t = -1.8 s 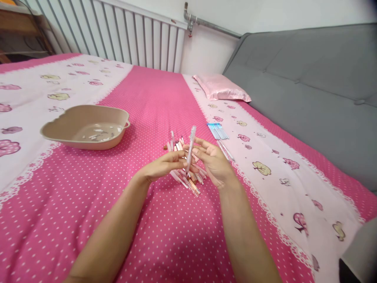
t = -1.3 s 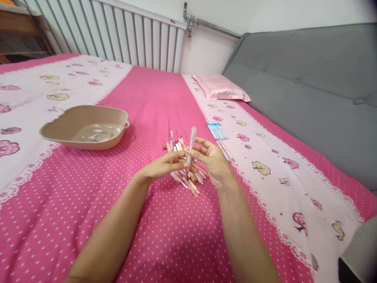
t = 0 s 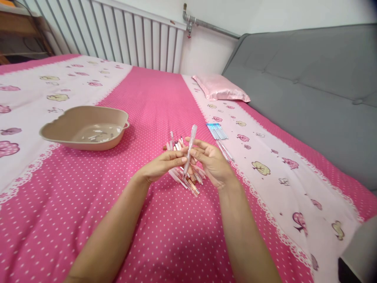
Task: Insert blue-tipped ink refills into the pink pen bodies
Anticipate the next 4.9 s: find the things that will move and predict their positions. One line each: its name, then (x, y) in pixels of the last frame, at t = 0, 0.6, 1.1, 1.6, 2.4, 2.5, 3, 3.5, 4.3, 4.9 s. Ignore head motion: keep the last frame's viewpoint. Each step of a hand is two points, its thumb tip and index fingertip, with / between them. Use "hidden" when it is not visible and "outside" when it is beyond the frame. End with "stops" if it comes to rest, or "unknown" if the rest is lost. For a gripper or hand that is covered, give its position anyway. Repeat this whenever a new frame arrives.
translucent pink pen: (190, 149) (190, 149) (190, 150) (190, 151) (173, 137) (173, 137) (173, 135) (209, 130) (233, 150) (229, 151)
left hand: (189, 160)/(192, 172) (190, 161)/(193, 168) (191, 161)/(192, 165) (192, 161)/(191, 162) (180, 143)/(181, 146) (180, 142)/(181, 146) (180, 141)/(181, 146) (182, 144)/(180, 144) (184, 147)/(180, 147) (185, 148)/(181, 148)
right hand: (189, 151)/(187, 141) (188, 150)/(188, 141) (186, 150)/(189, 141) (187, 151)/(189, 144) (181, 155)/(183, 149) (181, 155)/(184, 150) (182, 153)/(182, 150) (215, 145)/(215, 142) (242, 159)/(240, 156) (237, 158)/(236, 156)

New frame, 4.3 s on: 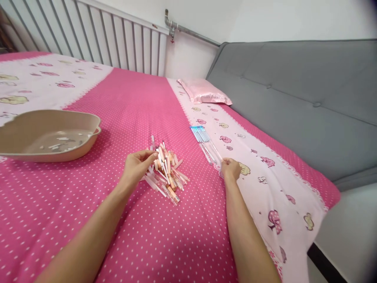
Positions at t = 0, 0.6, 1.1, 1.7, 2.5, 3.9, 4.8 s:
translucent pink pen: (216, 153) (212, 155) (212, 155) (210, 154) (209, 154) (209, 154) (206, 156)
right hand: (224, 162)/(223, 159) (220, 162)/(219, 159) (219, 162)/(218, 160) (216, 162)/(216, 161) (215, 164)/(216, 162) (215, 162)/(216, 160) (213, 165)/(213, 164)

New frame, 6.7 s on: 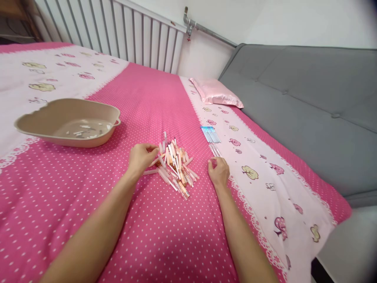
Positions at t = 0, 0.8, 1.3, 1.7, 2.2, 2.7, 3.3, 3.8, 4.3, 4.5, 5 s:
white ink refill with dark tip: hidden hidden hidden hidden hidden (185, 152) (194, 145) (200, 140) (198, 142) (197, 142) (193, 144)
short pink pen grip section: hidden hidden hidden hidden hidden (164, 148) (169, 148) (181, 157) stops
left hand: (159, 149)/(159, 149) (152, 154)/(154, 158) (153, 159)/(155, 163) (155, 161)/(157, 164) (162, 154)/(157, 165) (165, 154)/(163, 153) (173, 153)/(172, 148) (184, 160)/(182, 154) (186, 162)/(183, 158) stops
right hand: (211, 161)/(211, 159) (180, 159)/(181, 159) (178, 170)/(181, 165) (183, 168)/(183, 167) (184, 161)/(177, 159) (189, 156)/(180, 150) (195, 142)/(188, 141) (205, 139)/(216, 119) (203, 139)/(211, 122) (200, 141)/(208, 123) (196, 141)/(201, 126)

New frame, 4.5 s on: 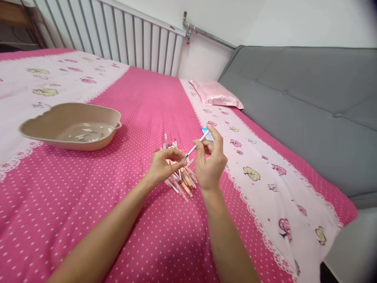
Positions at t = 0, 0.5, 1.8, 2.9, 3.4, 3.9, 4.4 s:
white ink refill with dark tip: (197, 144) (194, 146) (183, 150) (149, 134) (148, 133) (146, 131) (155, 135)
short pink pen grip section: (183, 160) (183, 160) (180, 156) (150, 142) (148, 140) (146, 138) (155, 142)
translucent pink pen barrel: (166, 140) (166, 140) (166, 140) (166, 140) (166, 140) (163, 140) (194, 144)
left hand: (188, 163)/(184, 159) (188, 163)/(184, 159) (185, 158)/(182, 149) (155, 139)/(153, 137) (153, 138)/(152, 137) (151, 138)/(151, 137) (160, 141)/(159, 139)
right hand: (201, 142)/(209, 125) (197, 143)/(202, 127) (185, 150)/(185, 134) (179, 161)/(178, 150) (170, 153)/(171, 147) (159, 148)/(160, 145) (193, 145)/(193, 143)

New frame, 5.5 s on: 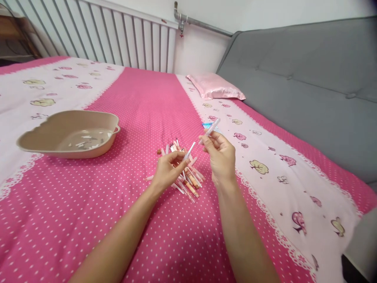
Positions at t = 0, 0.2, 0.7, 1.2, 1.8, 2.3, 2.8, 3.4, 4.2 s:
translucent pink pen barrel: (210, 130) (210, 130) (211, 130) (207, 131) (200, 135) (196, 138) stops
right hand: (203, 136)/(204, 131) (205, 135)/(205, 129) (206, 136)/(205, 130) (203, 137)/(201, 131) (195, 141)/(194, 135) (192, 144)/(190, 137) (191, 144)/(188, 139) stops

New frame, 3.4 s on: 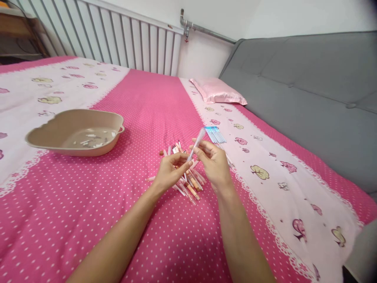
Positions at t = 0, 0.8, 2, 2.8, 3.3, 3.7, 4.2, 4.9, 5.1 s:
right hand: (195, 148)/(191, 142) (194, 148)/(191, 140) (194, 148)/(192, 140) (193, 149)/(193, 138) (192, 149)/(194, 142) (190, 152)/(195, 143) (195, 148)/(194, 134) (192, 150)/(196, 139) (191, 151)/(196, 139)

